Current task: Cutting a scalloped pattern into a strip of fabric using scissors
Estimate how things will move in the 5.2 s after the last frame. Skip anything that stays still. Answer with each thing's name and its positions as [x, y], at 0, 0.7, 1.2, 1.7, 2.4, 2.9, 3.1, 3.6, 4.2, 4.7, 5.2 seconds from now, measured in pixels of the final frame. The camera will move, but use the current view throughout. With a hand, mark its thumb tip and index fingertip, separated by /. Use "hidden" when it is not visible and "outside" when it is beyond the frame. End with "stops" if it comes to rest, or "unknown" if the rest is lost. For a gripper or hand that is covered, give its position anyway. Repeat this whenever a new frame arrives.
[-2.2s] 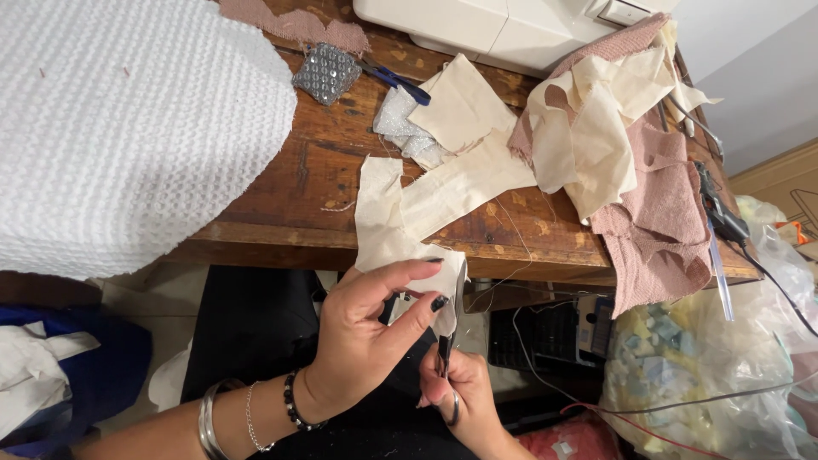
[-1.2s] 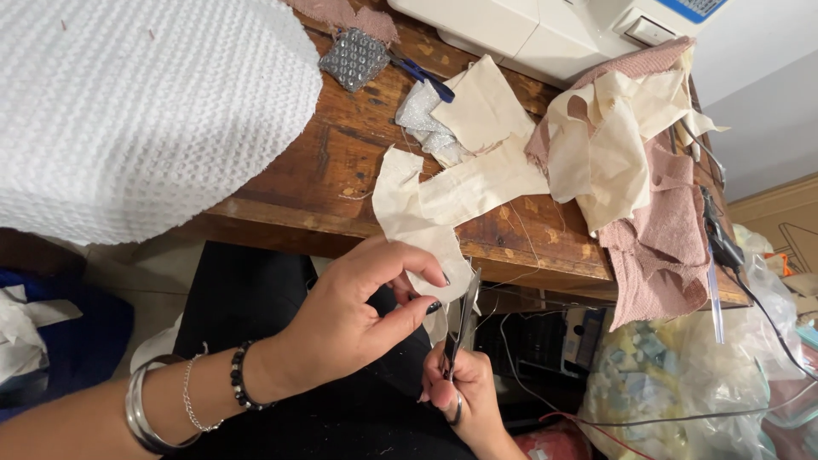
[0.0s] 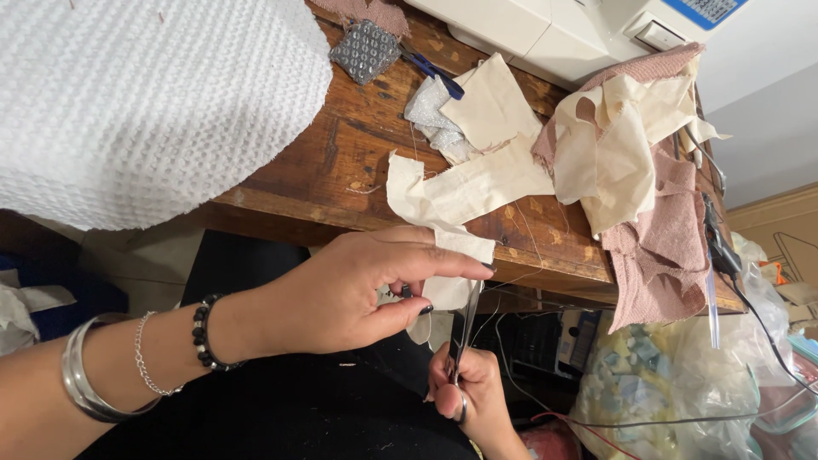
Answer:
silver metal scissors: [461, 342] [458, 350] [455, 355] [448, 360] [448, 360] [450, 354] [455, 356] [455, 352] [458, 345] stops
cream scalloped fabric strip: [450, 289] [418, 297] [410, 311] [398, 323] [400, 323] [438, 313] [459, 322] [465, 319] [470, 277] [464, 272] [469, 269]
left hand: [423, 298]/[484, 273] [387, 288]/[481, 292] [382, 301]/[472, 308] [369, 308]/[464, 319] [369, 310]/[467, 315] [442, 283]/[483, 281] [456, 286]/[488, 255] [457, 294]/[483, 259] [461, 292]/[456, 302] [458, 286]/[467, 263] [461, 286]/[466, 261]
right hand: [448, 401]/[449, 393] [447, 413]/[451, 407] [450, 416]/[453, 405] [455, 417]/[457, 405] [448, 416]/[454, 404] [455, 414]/[455, 409] [457, 414]/[453, 403] [463, 411]/[452, 396] [458, 395]/[442, 384] [449, 385]/[440, 379] [449, 387]/[438, 388]

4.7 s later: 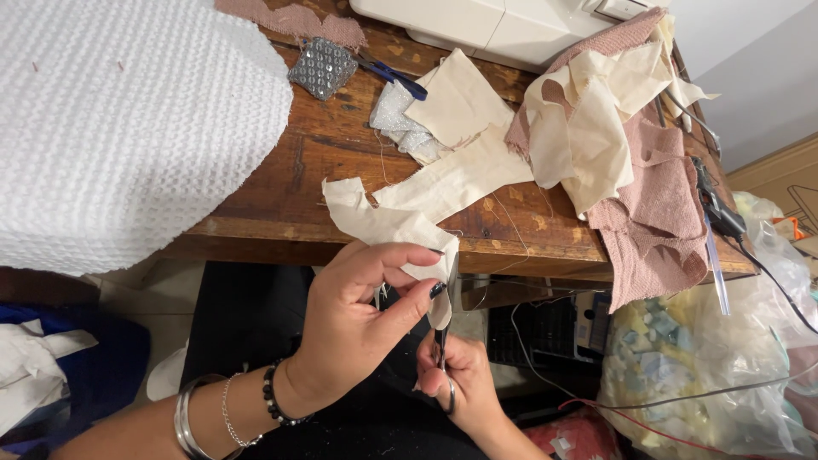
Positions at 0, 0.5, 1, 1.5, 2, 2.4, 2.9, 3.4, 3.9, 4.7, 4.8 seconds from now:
cream scalloped fabric strip: [432, 271] [437, 267] [434, 265] [439, 280] [435, 276] [431, 277] [430, 283] [409, 290] [390, 312] [375, 319] [376, 316]
left hand: [428, 286]/[433, 262] [432, 286]/[432, 261] [427, 286]/[442, 249] [423, 296]/[453, 267] [416, 291]/[458, 253] [412, 291]/[460, 254] [423, 296]/[463, 263] [392, 295]/[467, 263] [379, 319]/[455, 292] [353, 315]/[443, 311] [354, 314]/[446, 308]
right hand: [434, 384]/[434, 378] [436, 386]/[433, 387] [439, 392]/[435, 392] [445, 392]/[443, 385] [448, 398]/[449, 390] [446, 398]/[445, 395] [445, 399]/[450, 388] [444, 411]/[446, 407] [436, 413]/[453, 404] stops

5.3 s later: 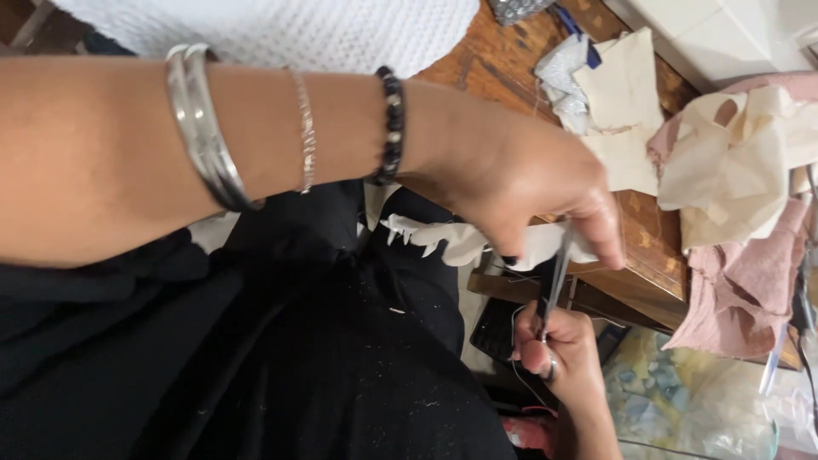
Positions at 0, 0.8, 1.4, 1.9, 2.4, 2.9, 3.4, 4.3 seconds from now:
silver metal scissors: [552, 294] [521, 300] [761, 196] [610, 133] stops
cream scalloped fabric strip: [467, 240] [504, 267] [537, 131] outside [626, 127] [556, 253] [485, 329] [507, 257]
cream fabric offcut: hidden [556, 217] outside outside stops
left hand: [514, 241]/[617, 270] [509, 276]/[597, 287] [773, 31]/outside outside outside [591, 267]/[723, 179] [552, 329]/[594, 267] [476, 259]/[490, 252]
right hand: [535, 356]/[533, 353] [525, 361]/[526, 359] [706, 253]/[722, 252] [748, 208]/outside [676, 278]/[676, 214] [602, 294]/[642, 244] [594, 332]/[577, 315] [646, 292]/[648, 287]

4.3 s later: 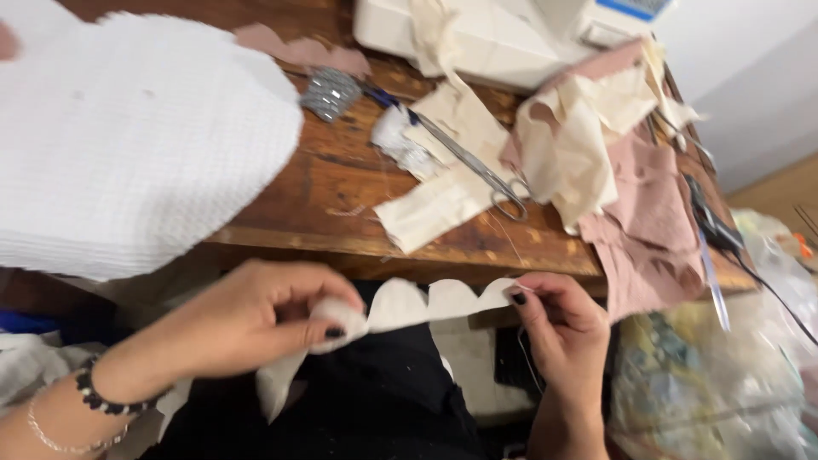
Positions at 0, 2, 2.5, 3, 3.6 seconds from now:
cream scalloped fabric strip: [399, 307] [350, 197] stops
thin wooden stick: hidden hidden outside [98, 100] [411, 249]
left hand: [340, 327]/[359, 314] outside outside [268, 188]/[285, 154] [383, 239]/[391, 226]

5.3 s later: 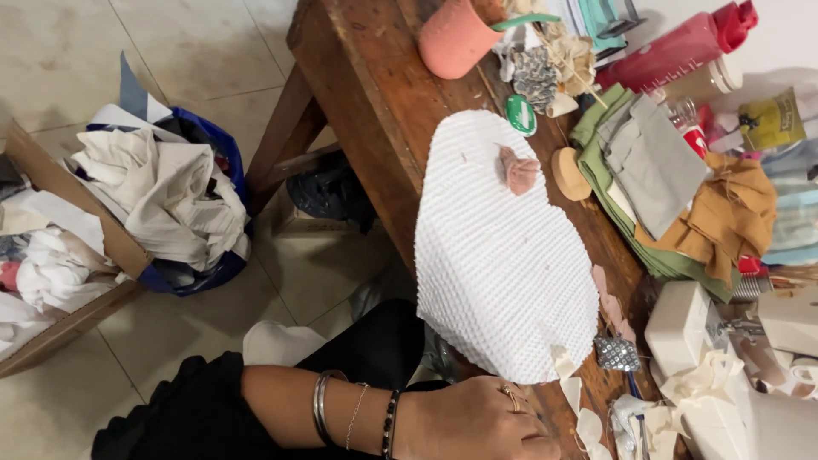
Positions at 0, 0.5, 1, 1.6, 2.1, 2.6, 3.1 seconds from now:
left hand: outside/[543, 451] [529, 423]/[528, 420] [560, 458]/outside outside outside outside outside

